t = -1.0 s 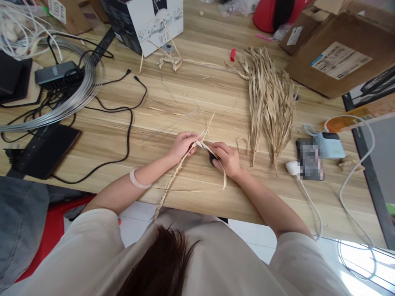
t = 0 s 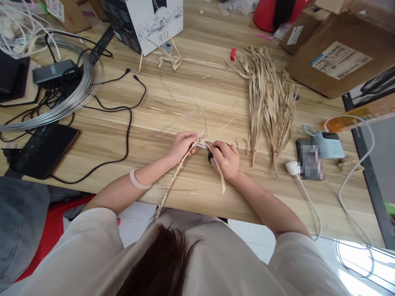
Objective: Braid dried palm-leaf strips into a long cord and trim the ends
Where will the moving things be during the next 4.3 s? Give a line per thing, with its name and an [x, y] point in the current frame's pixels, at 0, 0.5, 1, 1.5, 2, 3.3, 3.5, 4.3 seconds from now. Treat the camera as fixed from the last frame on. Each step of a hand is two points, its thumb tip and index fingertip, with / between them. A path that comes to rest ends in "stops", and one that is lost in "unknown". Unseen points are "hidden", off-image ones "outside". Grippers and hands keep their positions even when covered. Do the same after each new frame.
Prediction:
black-handled scissors: [209, 152] [209, 151] [209, 152] [207, 153] [207, 153] [217, 146] [219, 145] [224, 145]
left hand: [202, 135]/[201, 140] [201, 136]/[201, 141] [201, 136]/[199, 141] [201, 136]/[199, 142] [200, 136]/[198, 142] [197, 136]/[199, 139] [198, 137]/[198, 139] [204, 145]/[207, 145]
right hand: [214, 151]/[209, 148] [216, 149]/[210, 148] [215, 149]/[210, 150] [212, 151]/[209, 152] [214, 152]/[210, 152] [214, 149]/[216, 144] [217, 146]/[218, 140] [212, 151]/[215, 143]

